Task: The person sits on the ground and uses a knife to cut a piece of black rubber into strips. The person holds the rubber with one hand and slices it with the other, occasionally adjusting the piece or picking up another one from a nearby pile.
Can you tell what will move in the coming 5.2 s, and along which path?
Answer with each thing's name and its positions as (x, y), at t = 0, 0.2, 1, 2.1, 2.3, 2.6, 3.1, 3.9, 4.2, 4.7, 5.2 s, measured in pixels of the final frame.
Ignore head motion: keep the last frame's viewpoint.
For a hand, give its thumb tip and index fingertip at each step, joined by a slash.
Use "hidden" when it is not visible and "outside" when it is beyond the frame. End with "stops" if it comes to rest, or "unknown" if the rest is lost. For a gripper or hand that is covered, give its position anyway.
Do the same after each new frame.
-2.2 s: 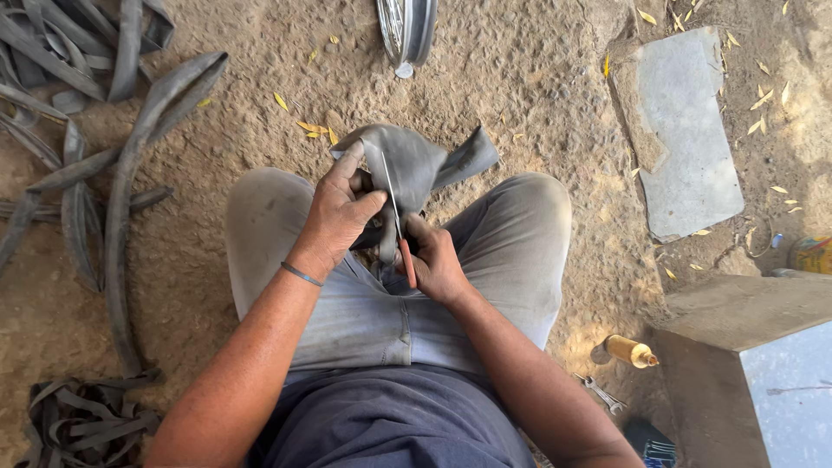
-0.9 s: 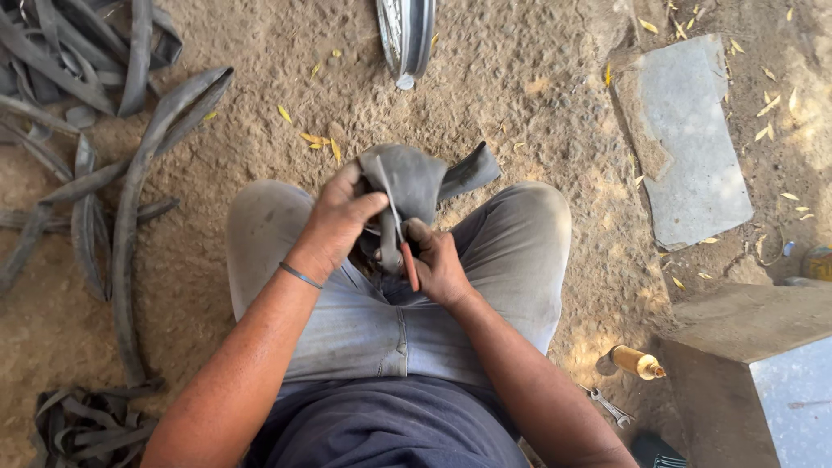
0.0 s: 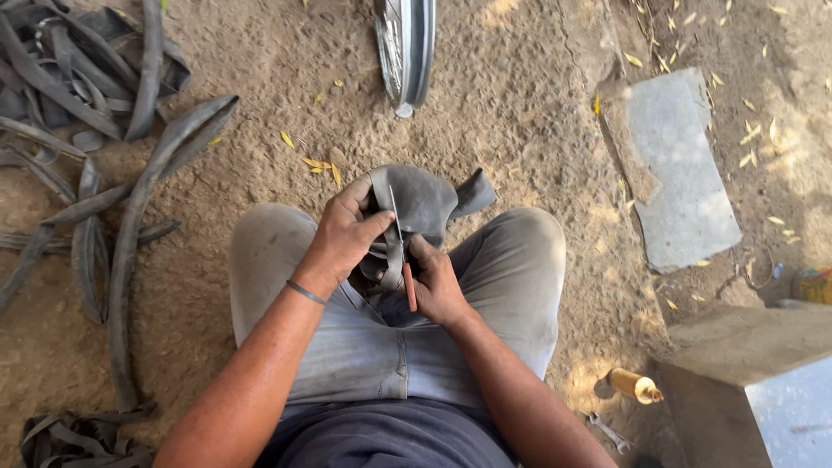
wide black rubber inner tube piece: (419, 202) (415, 198) (423, 208) (415, 213) (417, 225) (420, 221) (426, 205) (428, 197) (413, 194) (420, 201) (421, 207)
left hand: (390, 216)/(395, 189) (382, 213)/(389, 180) (390, 224)/(397, 184) (393, 248)/(397, 199) (394, 248)/(394, 201) (389, 227)/(400, 207) (403, 228)/(390, 177) (398, 226)/(388, 175) (384, 199)/(388, 163) (395, 222)/(388, 171) (386, 203)/(394, 185)
right hand: (380, 274)/(395, 255) (383, 276)/(400, 263) (386, 270)/(401, 258) (396, 275)/(403, 270) (397, 285)/(395, 284) (400, 278)/(403, 276) (403, 258)/(405, 247) (393, 255)/(410, 259) (387, 275)/(403, 266) (387, 265)/(411, 256) (388, 269)/(404, 264)

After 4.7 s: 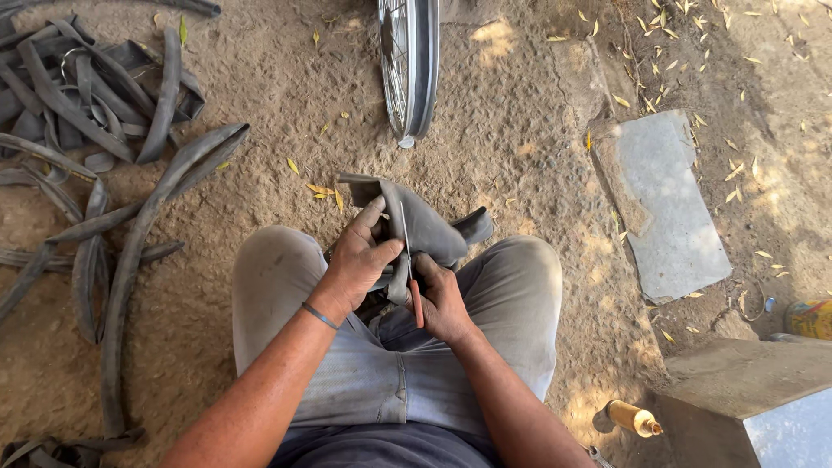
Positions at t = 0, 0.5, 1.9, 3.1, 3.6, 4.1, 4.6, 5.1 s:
wide black rubber inner tube piece: (422, 224) (424, 229) (414, 216) (400, 226) (410, 222) (412, 235) stops
left hand: (399, 242)/(393, 196) (391, 225)/(398, 208) (388, 231)/(390, 236) (381, 231)/(385, 241) (385, 227)/(386, 243) (384, 230)/(380, 243) (387, 237)/(383, 247) (391, 250)/(381, 260)

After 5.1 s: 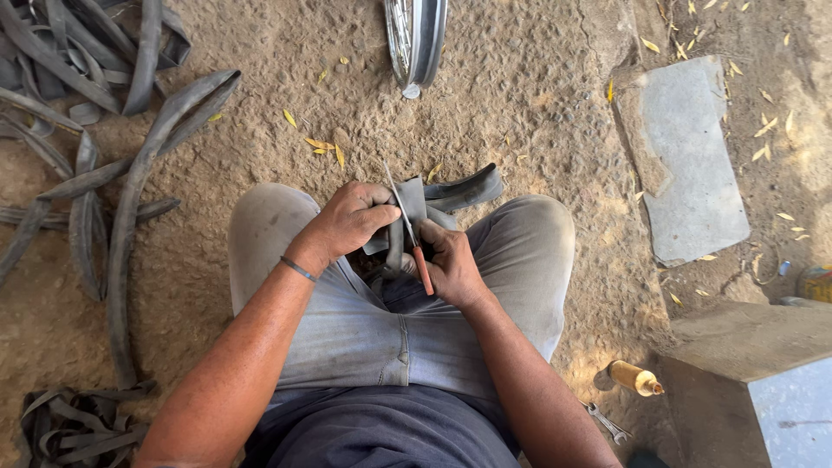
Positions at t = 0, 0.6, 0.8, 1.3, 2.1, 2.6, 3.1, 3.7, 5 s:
orange-handled scissors: (415, 243) (435, 230) (438, 233) (430, 221) (409, 192) (521, 167) (522, 181) (536, 197) (517, 188)
wide black rubber inner tube piece: (422, 205) (420, 213) (408, 212) (378, 215) (378, 215) (378, 215) (378, 215) (391, 192) (457, 196)
long narrow black rubber strip: hidden (396, 247) (412, 241) (586, 195) (372, 209) hidden hidden (159, 405) (159, 405)
left hand: (397, 213)/(386, 224) (397, 221)/(390, 228) (418, 227)/(414, 227) (348, 153)/(354, 164) (347, 187)/(366, 202) unknown
right hand: (392, 259)/(409, 245) (414, 247)/(416, 231) (420, 247)/(418, 237) (641, 236)/(630, 237) (372, 215)/(385, 202) (496, 173)/(497, 175) (496, 179)/(501, 183) (523, 197)/(510, 195) (476, 203)/(489, 181)

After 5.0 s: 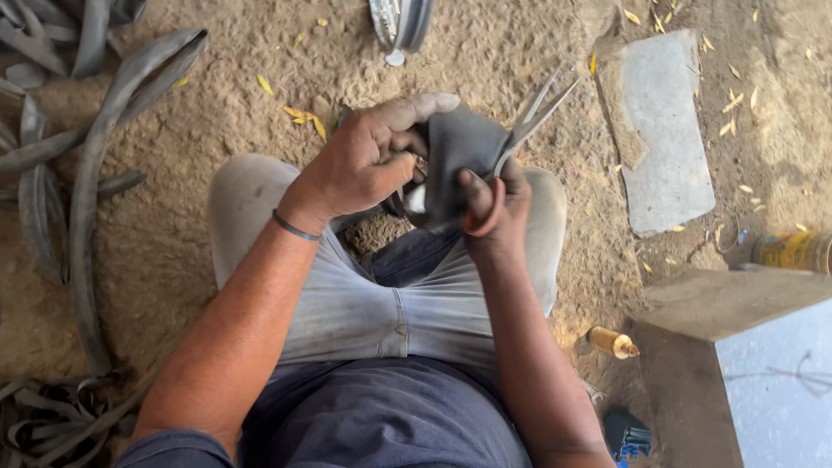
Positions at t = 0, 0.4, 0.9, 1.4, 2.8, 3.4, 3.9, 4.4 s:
orange-handled scissors: (504, 159) (501, 244) (661, 109) (435, 219) (449, 192) (405, 229) (409, 212) (406, 218)
wide black rubber inner tube piece: (455, 162) (477, 242) (526, 171) (417, 175) (420, 157) (357, 131) (381, 143) (380, 147)
left hand: (407, 155)/(445, 104) (404, 169)/(450, 150) (397, 284)/(407, 265) (405, 216)/(414, 162) (406, 209)/(421, 196) (347, 125)/(342, 111) (386, 168)/(379, 131) (381, 174)/(380, 144)
right hand: (464, 175)/(476, 153) (476, 301)/(472, 248) (636, 111)/(640, 110) (418, 230)/(417, 208) (426, 204)/(427, 191) (390, 252)/(391, 239) (391, 238)/(397, 218) (388, 240)/(392, 225)

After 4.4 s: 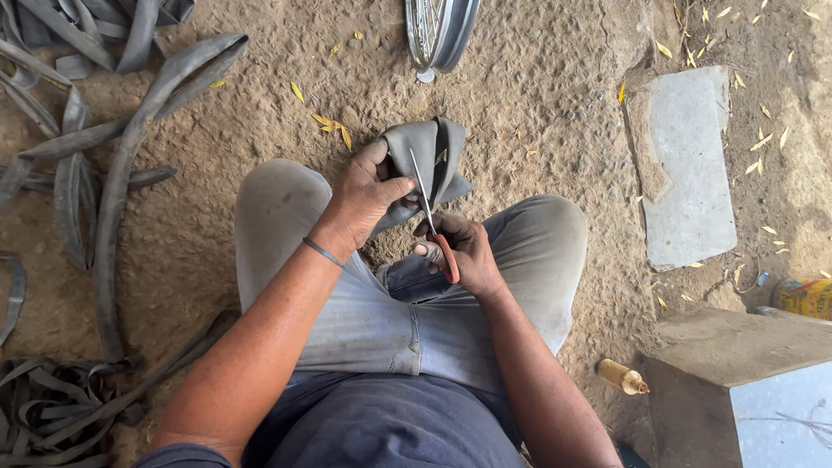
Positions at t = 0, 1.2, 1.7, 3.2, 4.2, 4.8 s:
wide black rubber inner tube piece: (422, 159) (415, 164) (416, 164) (429, 161) (424, 161) (438, 165)
left hand: (411, 182)/(414, 151) (400, 180)/(400, 143) (407, 186)/(408, 143) (415, 196)/(413, 157) (419, 195)/(419, 145) (423, 200)/(423, 139)

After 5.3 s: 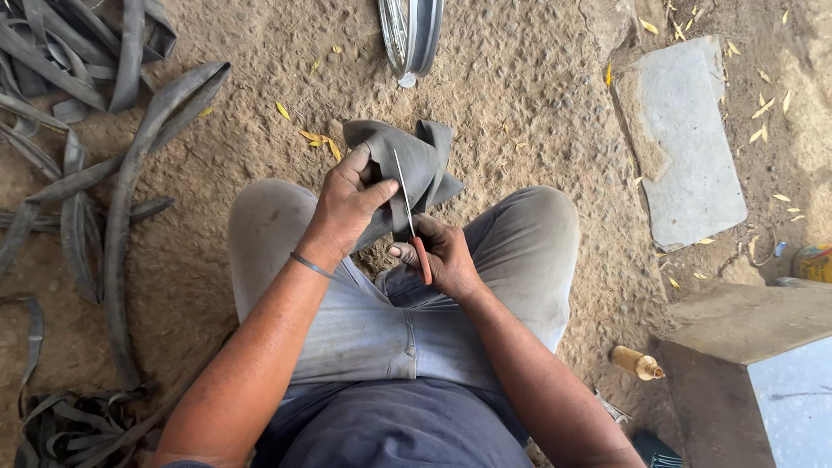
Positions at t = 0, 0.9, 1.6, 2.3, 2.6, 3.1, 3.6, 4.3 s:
left hand: (396, 188)/(398, 151) (391, 182)/(378, 126) (394, 184)/(390, 126) (391, 186)/(391, 134) (395, 192)/(398, 147) stops

